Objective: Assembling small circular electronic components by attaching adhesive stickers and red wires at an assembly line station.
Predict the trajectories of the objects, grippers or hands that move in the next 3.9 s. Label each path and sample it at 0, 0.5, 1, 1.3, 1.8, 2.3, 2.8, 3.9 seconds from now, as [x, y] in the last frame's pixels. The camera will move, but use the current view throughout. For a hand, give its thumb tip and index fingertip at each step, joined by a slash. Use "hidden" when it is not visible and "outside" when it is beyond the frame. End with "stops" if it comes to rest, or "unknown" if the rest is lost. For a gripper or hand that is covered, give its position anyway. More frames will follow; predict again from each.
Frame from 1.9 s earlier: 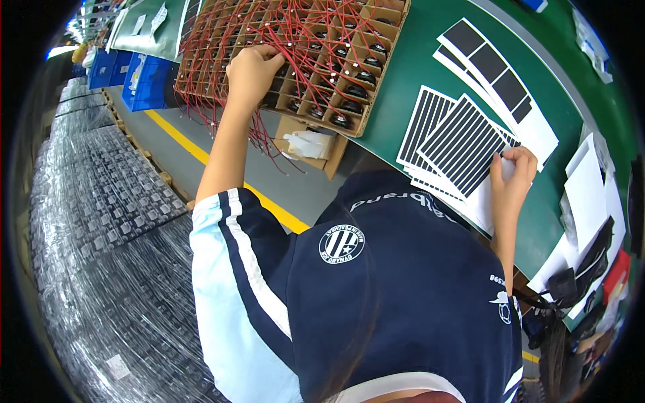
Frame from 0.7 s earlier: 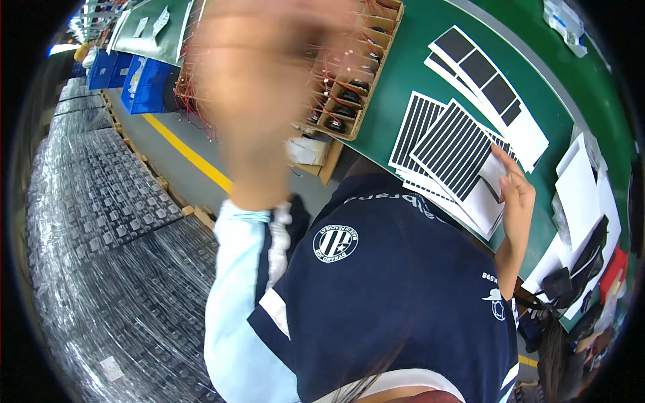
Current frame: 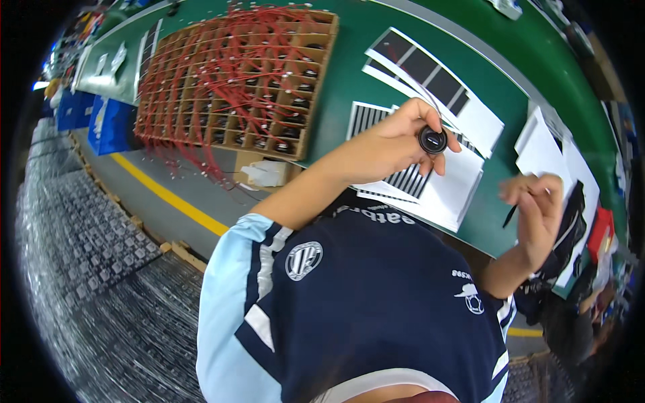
round black speaker with red wire: [432, 140] [456, 154] [450, 156] [443, 149] [439, 147] [441, 151] [442, 144] [436, 148]
thin black adhesive strip: [510, 215] [470, 173] [462, 170] [453, 158] [451, 164] [448, 160] [442, 153] [438, 157]
left hand: [424, 150]/[438, 123] [443, 165]/[456, 137] [445, 166]/[448, 145] [438, 163]/[441, 140] [444, 156]/[439, 135] [438, 147]/[444, 140] [434, 133]/[437, 129] [432, 124]/[436, 139]
right hand: [524, 196]/[531, 185] [474, 180]/[480, 160] [469, 175]/[472, 166] [460, 163]/[468, 152] [453, 171]/[460, 172] [449, 165]/[459, 168] stops

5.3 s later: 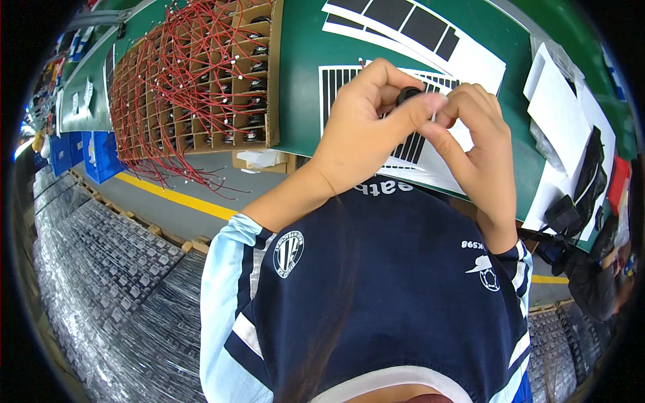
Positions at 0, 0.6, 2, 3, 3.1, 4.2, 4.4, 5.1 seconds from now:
round black speaker with red wire: [411, 101] [416, 105] [425, 117] [426, 132] [432, 113] [436, 131] [435, 131] [383, 75]
thin black adhesive strip: hidden [414, 117] [441, 139] hidden hidden hidden hidden hidden
left hand: [427, 93]/[419, 93] [418, 76]/[412, 90] [440, 123]/[431, 100] [442, 129]/[446, 104] [440, 128]/[444, 91] [446, 157]/[439, 114] [447, 156]/[437, 116] [378, 50]/[408, 84]
right hand: [423, 129]/[447, 129] [428, 125]/[436, 128] [445, 140]/[460, 137] [451, 136]/[459, 134] [461, 120]/[460, 122] [445, 104]/[434, 120] [436, 98]/[436, 93] [455, 35]/[458, 27]

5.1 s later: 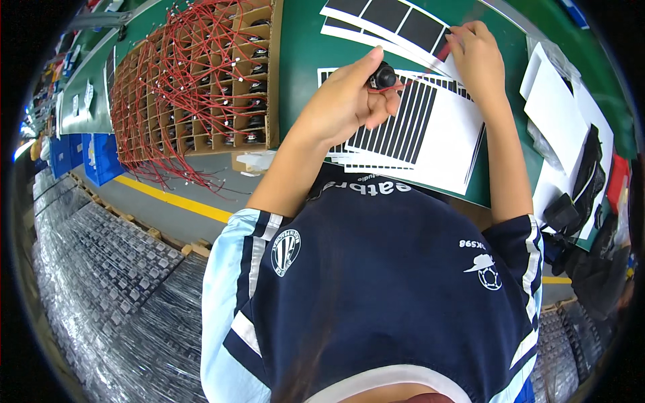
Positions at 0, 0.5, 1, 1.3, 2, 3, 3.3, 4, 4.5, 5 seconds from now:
round black speaker with red wire: [381, 77] [390, 81] [400, 93] [398, 89] [400, 93] [402, 98] [272, 147] [181, 104] [174, 108] [173, 113]
white sheet of black rectangular stickers: [420, 29] [414, 49] [419, 49] [420, 49] [377, 57] stops
left hand: [375, 52]/[405, 86] [376, 58]/[406, 72] [392, 71]/[413, 83] [385, 66]/[404, 72] [383, 67]/[412, 84] [395, 78]/[403, 90] [272, 153]/[271, 122] [191, 97]/[177, 93] [185, 99]/[175, 98] [178, 110]/[174, 101]
right hand: [452, 37]/[455, 29] [447, 39]/[450, 38] [454, 44]/[456, 41] [454, 38]/[456, 40] [424, 93]/[418, 94] [416, 98]/[426, 77] [442, 86]/[442, 80] [444, 104]/[442, 105] [441, 102]/[437, 104] [439, 101]/[435, 105]

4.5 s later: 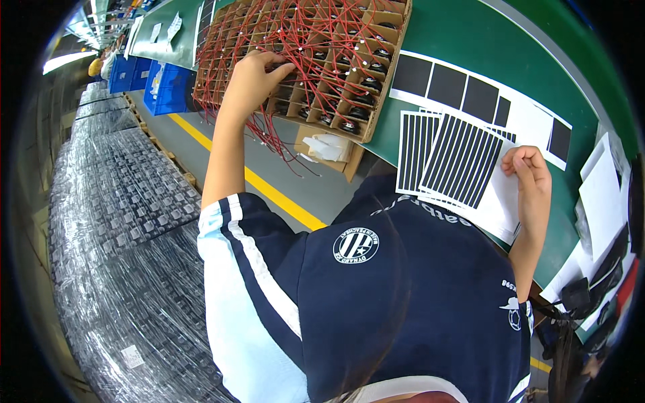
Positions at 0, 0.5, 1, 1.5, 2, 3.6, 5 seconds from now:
left hand: [291, 65]/[279, 59] [278, 72]/[276, 62] [290, 62]/[283, 56] [293, 62]/[283, 48] [286, 65]/[281, 55] [293, 51]/[286, 53] [238, 41]/[240, 50]
right hand: [518, 158]/[514, 158] [516, 157]/[511, 159] [509, 157]/[506, 156] [506, 156]/[505, 154] stops

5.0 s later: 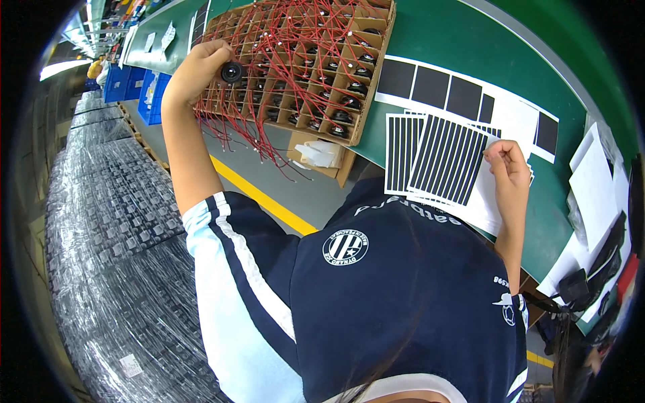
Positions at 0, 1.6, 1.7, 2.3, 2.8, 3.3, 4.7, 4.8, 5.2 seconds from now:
round black speaker with red wire: [232, 72] [162, 37] [150, 40] [144, 1] [117, 31] [389, 102] [471, 151] [476, 154] [489, 162]
thin black adhesive strip: hidden hidden hidden hidden hidden hidden [557, 253] [536, 197] [510, 208]
left hand: [232, 49]/[234, 58] [182, 27]/[164, 26] [167, 26]/[153, 29] outside/[147, 0] [109, 19]/[115, 16] [390, 114]/[411, 96] [471, 162]/[483, 143] [470, 163]/[488, 149] [486, 170]/[496, 158]
right hand: [491, 152]/[492, 152] [492, 150]/[491, 150] [491, 152]/[491, 152] [492, 152]/[491, 152] [492, 150]/[493, 150] [497, 150]/[502, 131] [574, 217]/[579, 207] [541, 194]/[544, 173] [505, 179]/[510, 155]

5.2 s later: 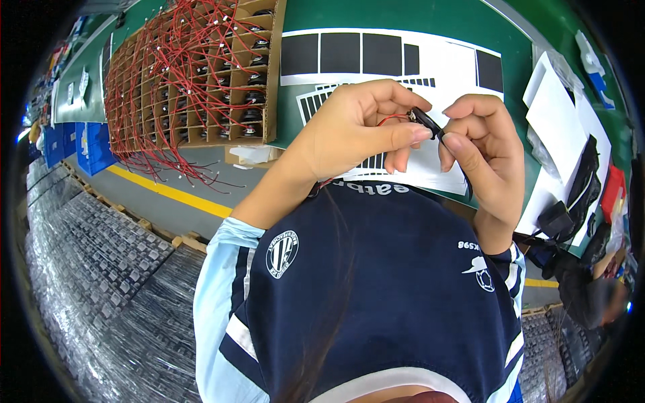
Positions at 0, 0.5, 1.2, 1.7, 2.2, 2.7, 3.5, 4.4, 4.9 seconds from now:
round black speaker with red wire: [423, 122] [425, 126] [416, 105] [422, 119] [441, 100] [441, 88] [434, 83] [426, 82] [431, 89]
thin black adhesive strip: [462, 171] [440, 136] [453, 125] [433, 121] [460, 112] [462, 106] [463, 108] [462, 108] [444, 103]
left hand: [422, 133]/[432, 115] [421, 140]/[429, 117] [428, 119]/[419, 100] [417, 109]/[415, 110] [426, 81]/[413, 37] [430, 67]/[446, 68] [452, 84]/[443, 79] [438, 75]/[438, 75] [432, 62]/[420, 76]
right hand: [448, 138]/[448, 108] [443, 138]/[450, 107] [438, 130]/[443, 131] [435, 127]/[438, 129] [430, 118]/[448, 95] [438, 97]/[465, 78] [440, 109]/[455, 101] [436, 110]/[451, 102] [444, 114]/[462, 111]

